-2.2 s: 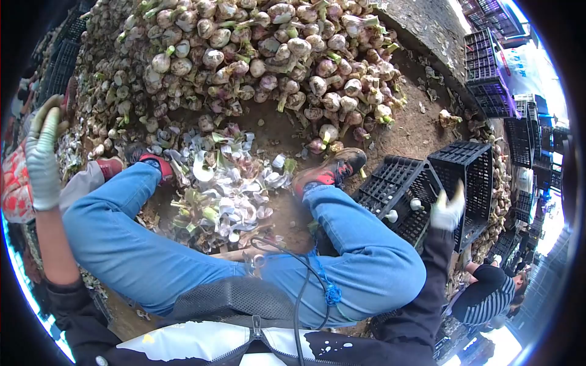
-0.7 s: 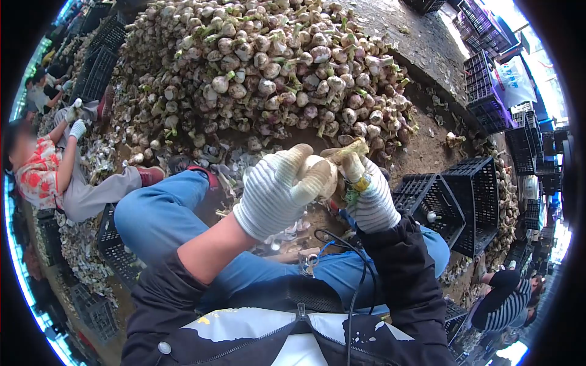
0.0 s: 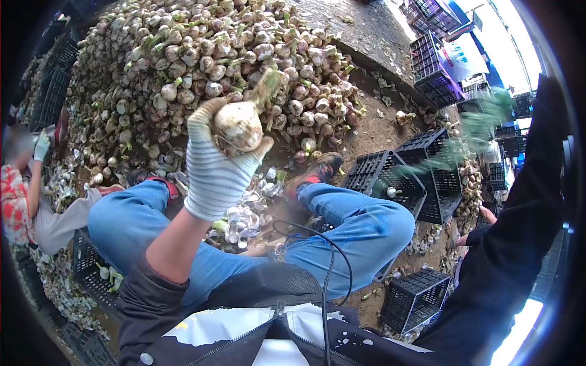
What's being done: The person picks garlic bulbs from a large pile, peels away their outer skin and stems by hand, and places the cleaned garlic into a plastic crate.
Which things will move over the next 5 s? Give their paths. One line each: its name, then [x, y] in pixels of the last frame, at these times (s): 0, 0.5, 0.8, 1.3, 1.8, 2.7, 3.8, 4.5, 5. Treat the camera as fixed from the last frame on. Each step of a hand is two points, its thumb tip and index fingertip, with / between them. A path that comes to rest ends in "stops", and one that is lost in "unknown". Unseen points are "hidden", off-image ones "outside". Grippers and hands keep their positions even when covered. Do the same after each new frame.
large garlic bulb with thick stem: [238, 126] [254, 160] [267, 161] [257, 158] [253, 151] [233, 172] [53, 234] hidden hidden
left hand: [267, 146]/[224, 102] [262, 170]/[249, 139] [266, 172]/[265, 143] [269, 175]/[260, 140] [245, 148]/[252, 141] [220, 142]/[244, 140] [47, 234]/[44, 225] [190, 171]/[194, 143] [235, 177]/[229, 159]
right hand: [440, 20]/[439, 9] [290, 142]/[267, 144] [288, 140]/[270, 145] [289, 156]/[281, 148] [278, 161]/[273, 150] [297, 152]/[294, 142] [276, 202]/[267, 189] [262, 174]/[263, 163] [253, 115]/[259, 100]

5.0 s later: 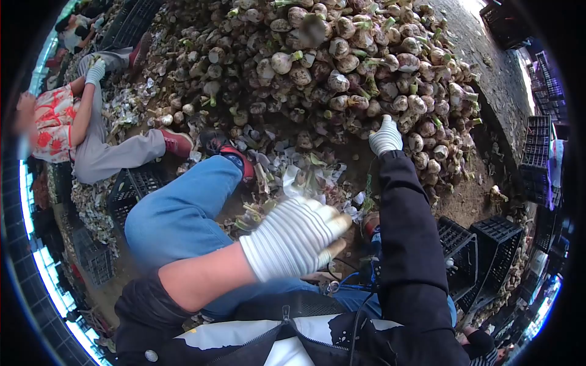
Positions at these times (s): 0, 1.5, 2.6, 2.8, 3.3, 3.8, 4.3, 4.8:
garlic bulb with green stem: hidden [349, 236] [345, 239] [337, 222] [307, 210] [293, 186] [328, 224] [304, 180]
left hand: [340, 248]/[343, 219] [361, 280]/[381, 241] [354, 276]/[371, 238] [368, 254]/[364, 221] [316, 198]/[361, 214] [284, 167]/[329, 171] [336, 209]/[366, 216] [309, 164]/[325, 165]
right hand: [372, 133]/[384, 118] [382, 259]/[377, 250] [389, 265]/[388, 256] [375, 271]/[374, 264] [376, 259]/[376, 253] [407, 303]/[402, 289] [345, 274]/[347, 263] [334, 280]/[339, 274]

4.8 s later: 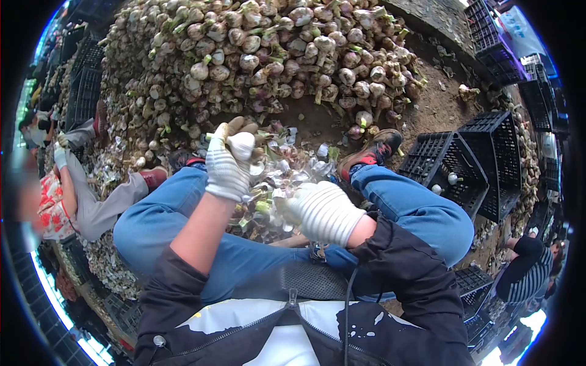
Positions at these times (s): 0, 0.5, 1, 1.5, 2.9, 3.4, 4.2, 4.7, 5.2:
garlic bulb with green stem: [242, 145] [477, 193] [434, 195] stops
small purple-skinned garlic bulb: [355, 132] [355, 132] [369, 119] [383, 106] [303, 166] [297, 161] [293, 156] [281, 154] [255, 149]
left hand: [224, 124]/[243, 121] [427, 180]/[425, 164] [385, 127]/[394, 117] [377, 99]/[381, 93] [314, 195]/[305, 142] [311, 188]/[298, 138] [303, 166]/[297, 138] [295, 152]/[291, 138] [210, 120]/[265, 118]
right hand: [298, 219]/[302, 212] [292, 229]/[284, 220] [297, 215]/[294, 213] [319, 179]/[313, 170] [310, 148]/[296, 149] [313, 149]/[303, 151] [308, 157]/[306, 152] [306, 170]/[305, 158] [339, 145]/[332, 131]

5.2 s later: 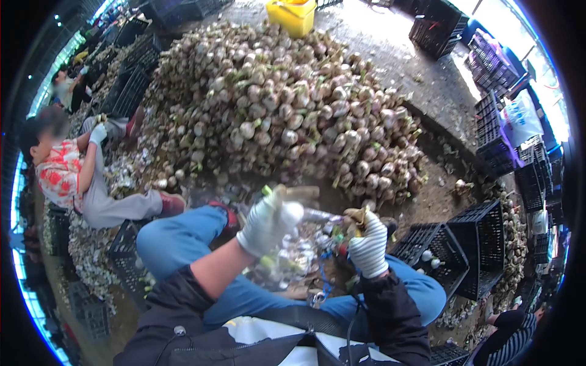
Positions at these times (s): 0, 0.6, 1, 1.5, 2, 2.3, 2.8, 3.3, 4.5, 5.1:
small purple-skinned garlic bulb: [290, 213] [262, 190] [272, 203] [453, 254] [453, 254] [453, 254] hidden hidden hidden hidden
garlic bulb with dry stem: hidden hidden hidden hidden hidden [376, 182] [319, 232] [321, 237] stops
left hand: [277, 186]/[310, 195] [246, 172]/[270, 168] [277, 189]/[279, 191] [329, 222]/[323, 213] [384, 189]/[390, 187] [375, 189]/[378, 177] [320, 252]/[321, 218] [323, 259]/[328, 221] [321, 246]/[322, 216] [323, 255]/[324, 221]
right hand: [351, 223]/[349, 214] [317, 250]/[319, 226] [314, 271]/[312, 266] [309, 273]/[308, 273] [313, 262]/[308, 262] [330, 250]/[329, 248] [339, 223]/[324, 218] [337, 227]/[322, 224] [338, 236]/[329, 224] [335, 232]/[326, 226]

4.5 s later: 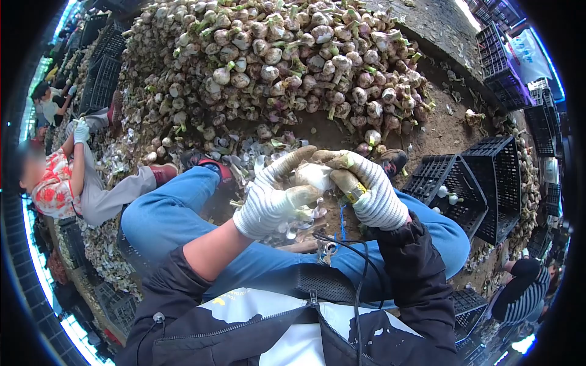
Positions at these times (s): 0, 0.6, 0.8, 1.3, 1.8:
garlic bulb with dry stem: [312, 178] [310, 181] [314, 182] [313, 177] [299, 175]
left hand: [312, 191]/[311, 151] [320, 201]/[312, 157] [323, 203]/[315, 160] [315, 191]/[314, 159] [305, 174]/[305, 140]
right hand: [333, 175]/[319, 160] [328, 170]/[317, 163] [329, 171]/[320, 166] [335, 181]/[331, 169] [317, 184]/[309, 163]

